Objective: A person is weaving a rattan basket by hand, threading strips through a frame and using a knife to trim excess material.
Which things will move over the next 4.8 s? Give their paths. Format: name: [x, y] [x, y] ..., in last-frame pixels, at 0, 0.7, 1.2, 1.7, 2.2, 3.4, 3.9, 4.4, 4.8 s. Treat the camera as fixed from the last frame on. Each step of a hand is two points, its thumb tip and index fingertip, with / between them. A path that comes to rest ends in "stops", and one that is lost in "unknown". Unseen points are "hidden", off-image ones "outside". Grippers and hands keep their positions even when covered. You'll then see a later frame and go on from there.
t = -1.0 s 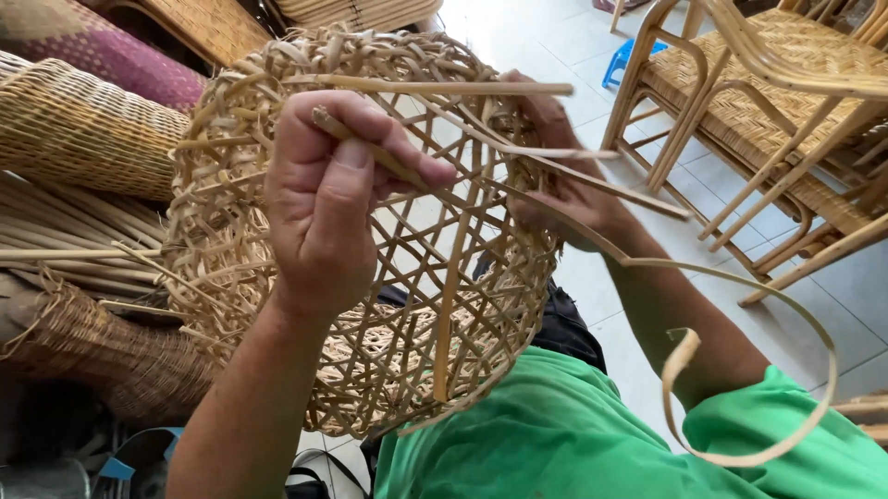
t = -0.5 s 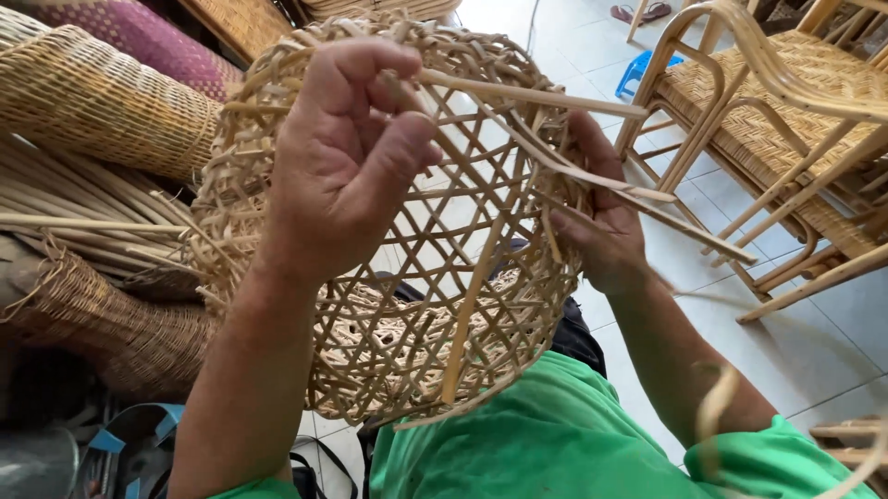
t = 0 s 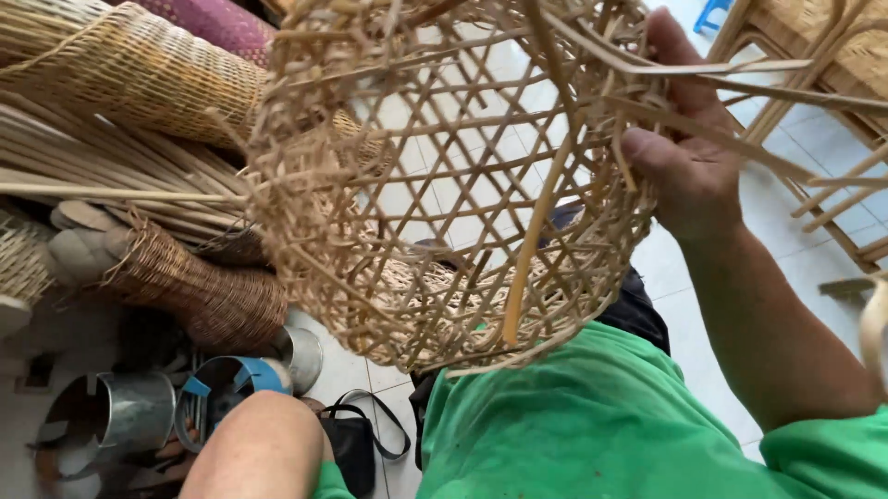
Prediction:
open-weave rattan basket: [451, 173] [458, 163] [427, 168] [436, 187] [435, 176] [408, 194] [378, 217] [380, 214] [377, 225]
long rattan weaving strip: [569, 104] [569, 104] [522, 99] [527, 106] [519, 96] [517, 111] [509, 116] [509, 103] [512, 108]
left hand: [456, 155]/[419, 77] [456, 188]/[423, 134] [536, 109]/[522, 86] [492, 64]/[527, 56] [467, 49]/[509, 47] [465, 67]/[496, 70] [450, 86]/[496, 87] [455, 78]/[503, 72] [445, 67]/[500, 53]
right hand: [631, 146]/[659, 19] [634, 140]/[660, 18] [603, 146]/[637, 21] [619, 143]/[651, 35] [638, 176]/[662, 69] unknown

